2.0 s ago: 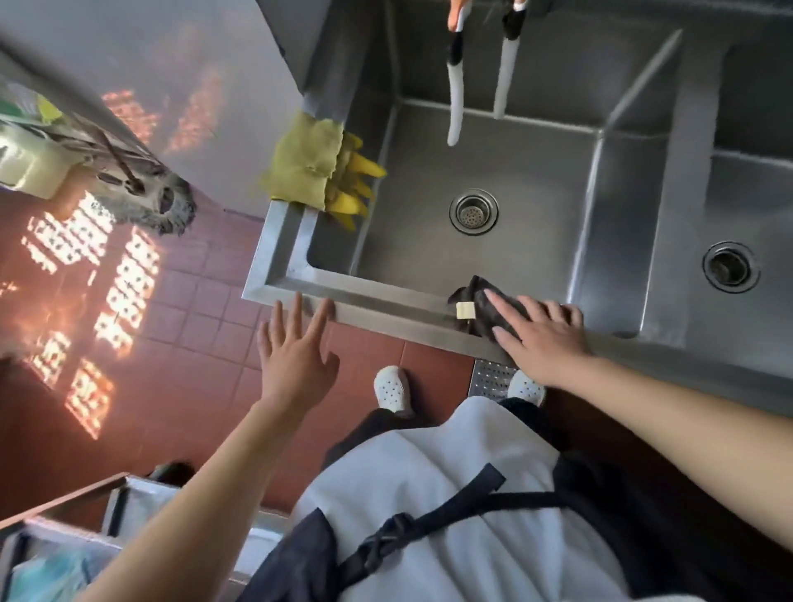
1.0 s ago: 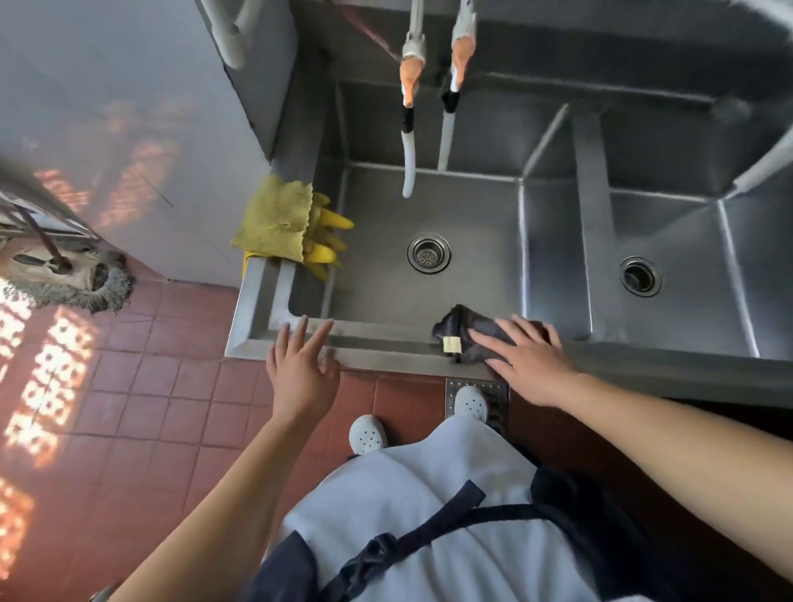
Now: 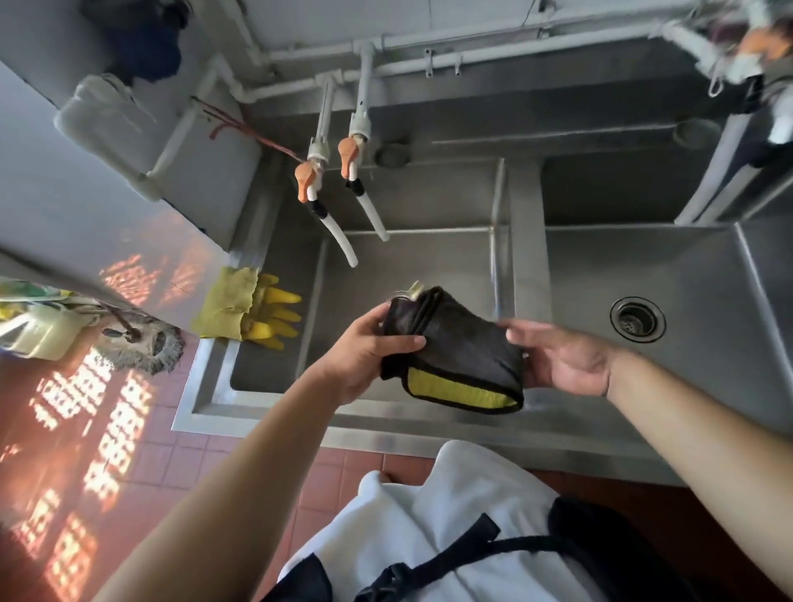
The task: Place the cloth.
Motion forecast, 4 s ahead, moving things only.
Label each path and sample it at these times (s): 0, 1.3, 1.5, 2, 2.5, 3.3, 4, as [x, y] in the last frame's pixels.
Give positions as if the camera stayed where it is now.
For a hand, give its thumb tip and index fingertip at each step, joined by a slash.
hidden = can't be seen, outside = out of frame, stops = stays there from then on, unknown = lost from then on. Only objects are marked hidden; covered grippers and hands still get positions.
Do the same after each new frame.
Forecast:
dark grey and yellow cloth: [452, 350] outside outside outside hidden hidden outside
left hand: [425, 346]/[426, 316] outside outside outside unknown
right hand: [498, 338]/[474, 334] outside outside unknown

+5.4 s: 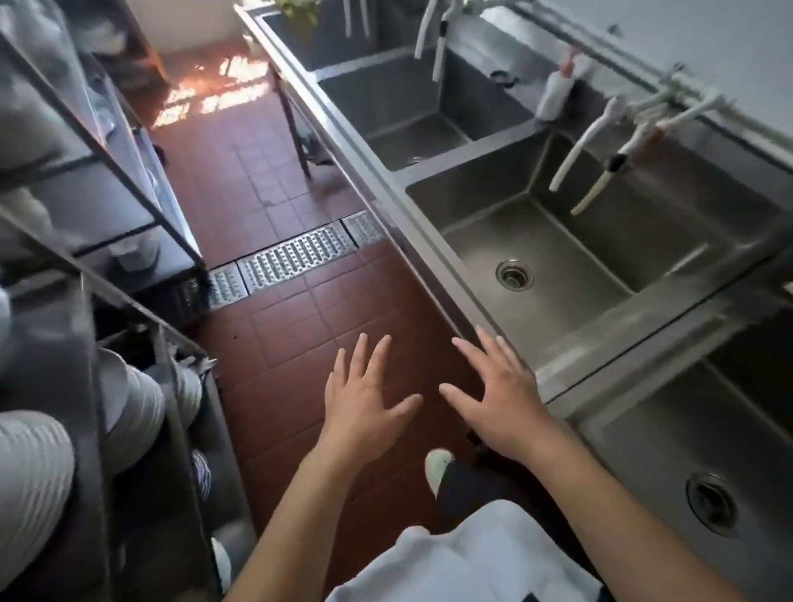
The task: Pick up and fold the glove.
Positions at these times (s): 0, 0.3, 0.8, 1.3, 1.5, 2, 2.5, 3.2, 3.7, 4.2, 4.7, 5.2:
yellow rubber gloves with yellow rag: [299, 10] [299, 10] [299, 10] [299, 10] [299, 10] [299, 10] [298, 8] outside outside [270, 7] [275, 72] [297, 143]
left hand: [416, 388]/[382, 329] [332, 292]/[303, 257] [238, 162]/[213, 145] [194, 33]/[181, 19] [211, 21]/[202, 7] outside outside outside outside outside [281, 31]/[285, 23] [315, 101]/[323, 93]
right hand: [439, 381]/[449, 331] [355, 257]/[363, 229] [248, 132]/[252, 122] [228, 19]/[238, 12] [244, 6]/[257, 3] outside outside outside outside outside [246, 40]/[238, 29] [264, 113]/[263, 99]

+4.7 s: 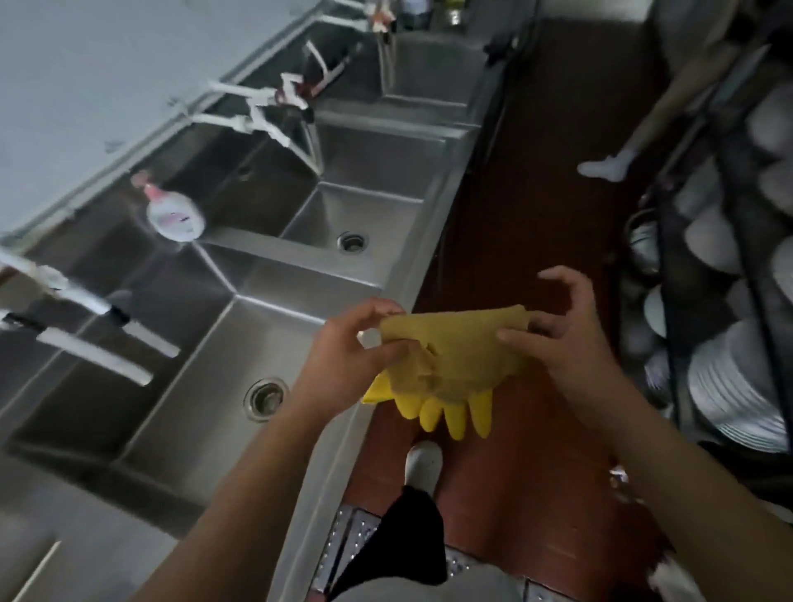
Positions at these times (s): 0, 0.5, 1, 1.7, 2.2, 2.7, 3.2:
yellow rubber gloves with yellow rag: [447, 366] [524, 214] [572, 111] [541, 28] [528, 29] [500, 64] [501, 59]
left hand: [412, 347]/[408, 322] [497, 180]/[496, 159] [560, 78]/[562, 63] [531, 0]/outside [520, 4]/[513, 4] [499, 42]/[486, 44] [500, 39]/[483, 41]
right hand: [495, 338]/[529, 279] [566, 179]/[570, 157] [612, 76]/[617, 53] outside outside [498, 30]/[488, 32] [505, 30]/[493, 26]

